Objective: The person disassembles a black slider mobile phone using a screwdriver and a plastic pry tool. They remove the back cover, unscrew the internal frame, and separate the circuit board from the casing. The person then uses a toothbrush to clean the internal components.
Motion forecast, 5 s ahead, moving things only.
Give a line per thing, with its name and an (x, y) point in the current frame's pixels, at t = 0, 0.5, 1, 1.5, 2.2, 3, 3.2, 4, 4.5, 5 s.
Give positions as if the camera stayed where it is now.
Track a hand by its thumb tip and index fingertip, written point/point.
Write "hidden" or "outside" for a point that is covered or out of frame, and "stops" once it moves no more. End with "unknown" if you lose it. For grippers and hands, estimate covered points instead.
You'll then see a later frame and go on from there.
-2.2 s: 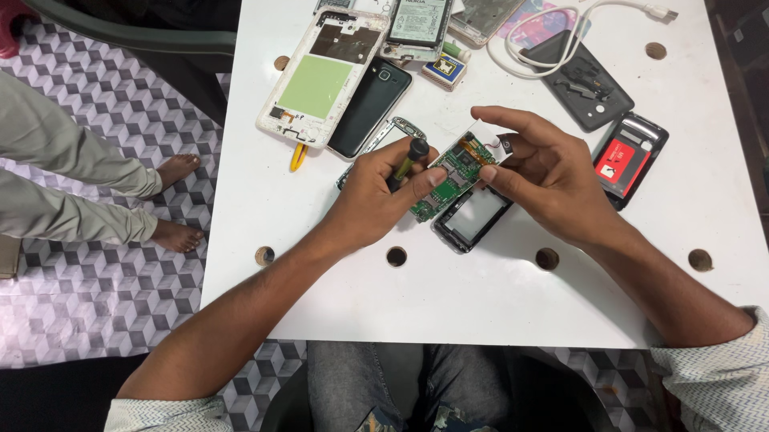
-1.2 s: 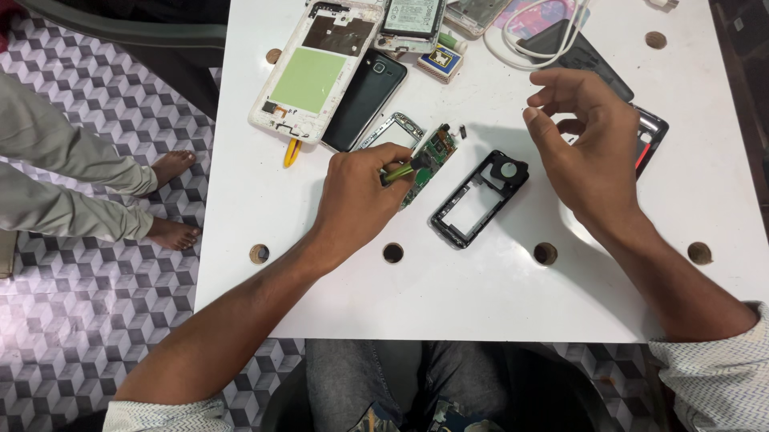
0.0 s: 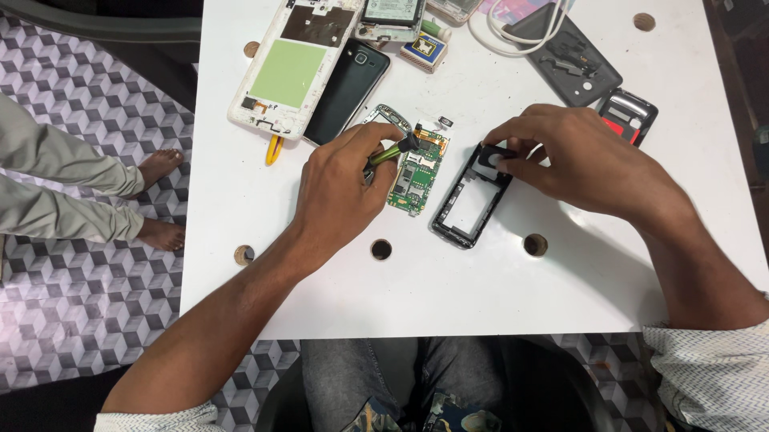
green and black screwdriver: (383, 156) (389, 159) (397, 182) (399, 161) (395, 155) (399, 168) (399, 171) (373, 166) (388, 169) (381, 166)
small black speaker module: (494, 160) (483, 152) (437, 179) (443, 170) (445, 170) (443, 173) (443, 173) (439, 167) stops
left hand: (388, 159)/(395, 137) (395, 162)/(405, 134) (420, 187)/(426, 176) (416, 172)/(419, 157) (408, 173)/(354, 135) (413, 183)/(374, 165) (411, 183)/(367, 170) (397, 177)/(336, 176) (407, 181)/(350, 173) (399, 179)/(344, 171)
right hand: (502, 167)/(493, 139) (502, 148)/(494, 136) (461, 179)/(452, 168) (461, 173)/(449, 161) (467, 169)/(452, 160) (463, 170)/(448, 163) (463, 171)/(448, 164) (453, 184)/(453, 173) stops

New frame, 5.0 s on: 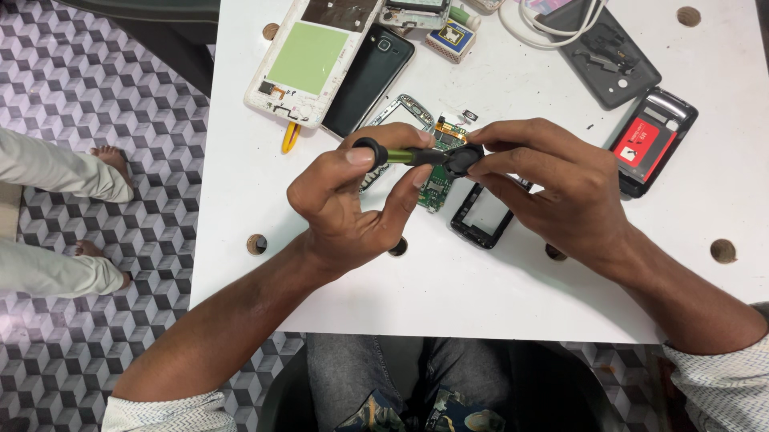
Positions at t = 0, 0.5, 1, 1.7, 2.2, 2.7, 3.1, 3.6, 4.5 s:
green and black screwdriver: (406, 156) (383, 147) (409, 155) (408, 167) (413, 168) (424, 178) (423, 180) (375, 116) (401, 134)
small black speaker module: (463, 158) (478, 146) (466, 161) (471, 153) (471, 153) (472, 153) (474, 150) (488, 133) (487, 135)
left hand: (423, 170)/(368, 160) (403, 159)/(334, 149) (427, 171)/(370, 167) (434, 174)/(409, 142) (438, 176)/(417, 149) (445, 187)/(428, 162) (444, 186)/(426, 166) (389, 115)/(362, 60) (405, 141)/(400, 113)
right hand: (476, 178)/(478, 169) (488, 161)/(489, 140) (487, 161)/(475, 149) (492, 152)/(482, 143) (492, 152)/(482, 142) (492, 152)/(483, 142) (495, 148)/(485, 138) (504, 132)/(499, 122) (500, 141)/(492, 131)

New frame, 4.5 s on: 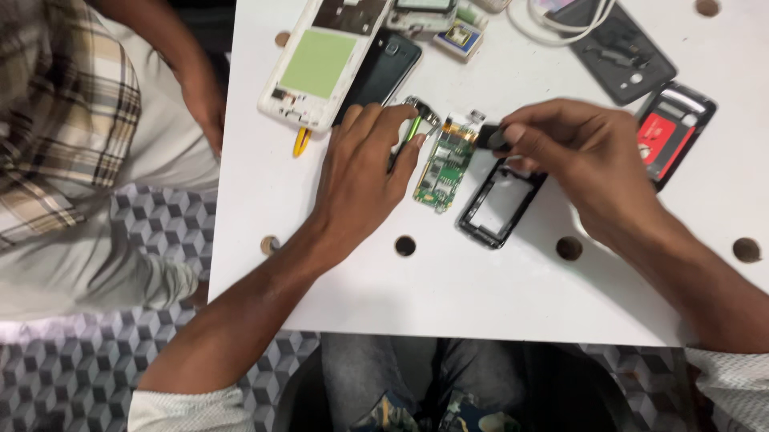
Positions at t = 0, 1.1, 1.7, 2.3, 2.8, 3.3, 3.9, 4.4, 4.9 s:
small black speaker module: (494, 138) (451, 138) (446, 139) (451, 143) (449, 141) (475, 177) (441, 142) (427, 134) (452, 159)
black plastic phone inner frame: (503, 198) (502, 191) (487, 188) (475, 194) (471, 189) (484, 173) (472, 182) (515, 178) (511, 181)
left hand: (414, 143)/(409, 116) (442, 150)/(445, 114) (434, 154)/(439, 119) (436, 157)/(443, 131) (435, 151)/(443, 114) (466, 207)/(474, 204) (443, 154)/(448, 127) (427, 140)/(430, 111) (446, 163)/(462, 134)
right hand: (507, 143)/(499, 134) (536, 168)/(559, 130) (520, 156)/(511, 136) (505, 160)/(490, 149) (510, 150)/(487, 147) (520, 139)/(495, 130) (516, 144)/(491, 133) (548, 133)/(539, 124) (542, 135)/(541, 121)

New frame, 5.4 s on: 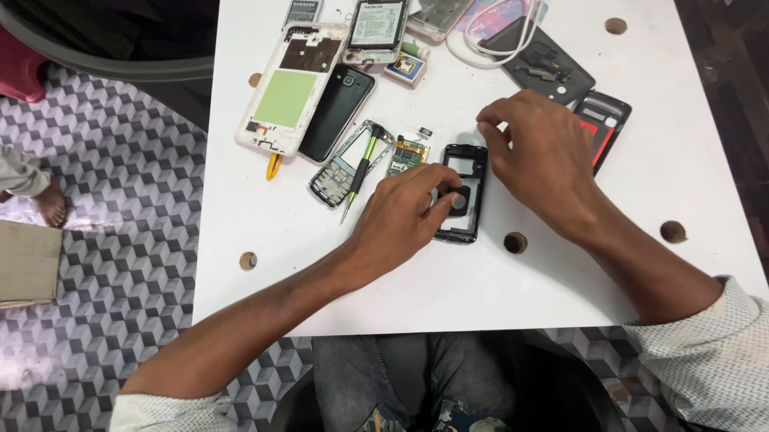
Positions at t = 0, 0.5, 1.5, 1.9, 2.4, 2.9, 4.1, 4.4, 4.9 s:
green phone circuit board with screen: (405, 168) (405, 168) (405, 168) (405, 168) (405, 168) (400, 175) (413, 170) (419, 170) (427, 160)
green and black screwdriver: (362, 170) (362, 170) (363, 157) (356, 149) (337, 147) (333, 153) stops
left hand: (456, 202)/(453, 186) (450, 250)/(455, 204) (368, 162)/(355, 160) (362, 154)/(352, 151) (404, 176)/(380, 155) (409, 197)/(383, 160) (399, 160)/(424, 171) (412, 160)/(434, 177) (414, 162)/(432, 149)
right hand: (486, 127)/(486, 122) (485, 126)/(485, 123) (431, 199)/(424, 141) (431, 189)/(424, 134) (437, 167)/(438, 113) (440, 165)/(445, 113) (439, 157)/(443, 125) (438, 149)/(446, 113) (444, 151)/(436, 129)

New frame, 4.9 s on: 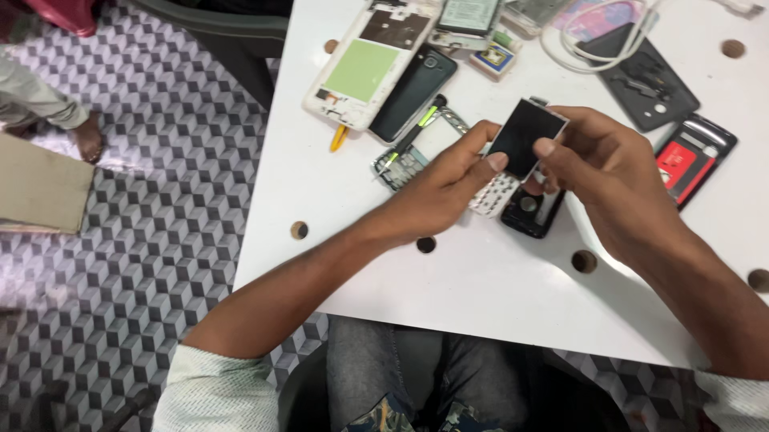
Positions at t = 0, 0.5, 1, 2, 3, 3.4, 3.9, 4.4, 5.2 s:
green phone circuit board with screen: (517, 157) (523, 162) (559, 134) (568, 136) (568, 139) (568, 140) (579, 125) (587, 141) (597, 143)
white phone shell with green patch: (369, 64) (369, 64) (372, 53) outside (364, 17) (355, 21) stops
yellow and purple toothbrush: (339, 134) (339, 134) (339, 134) (339, 134) (339, 134) (378, 76) (387, 28) (521, 151) (514, 107)
left hand: (507, 157)/(524, 147) (510, 171)/(511, 165) (407, 111)/(380, 88) (342, 30)/(344, 28) (355, 52)/(351, 45) (372, 78)/(362, 81) (396, 25)/(388, 8) (495, 142)/(496, 124) (491, 106)/(495, 79)
right hand: (541, 150)/(531, 126) (531, 158)/(508, 150) (569, 122)/(538, 117) (579, 112)/(550, 108) (581, 114)/(549, 111) (582, 115)/(550, 110) (596, 97)/(562, 87) (707, 69)/(545, 97) (754, 66)/(550, 100)

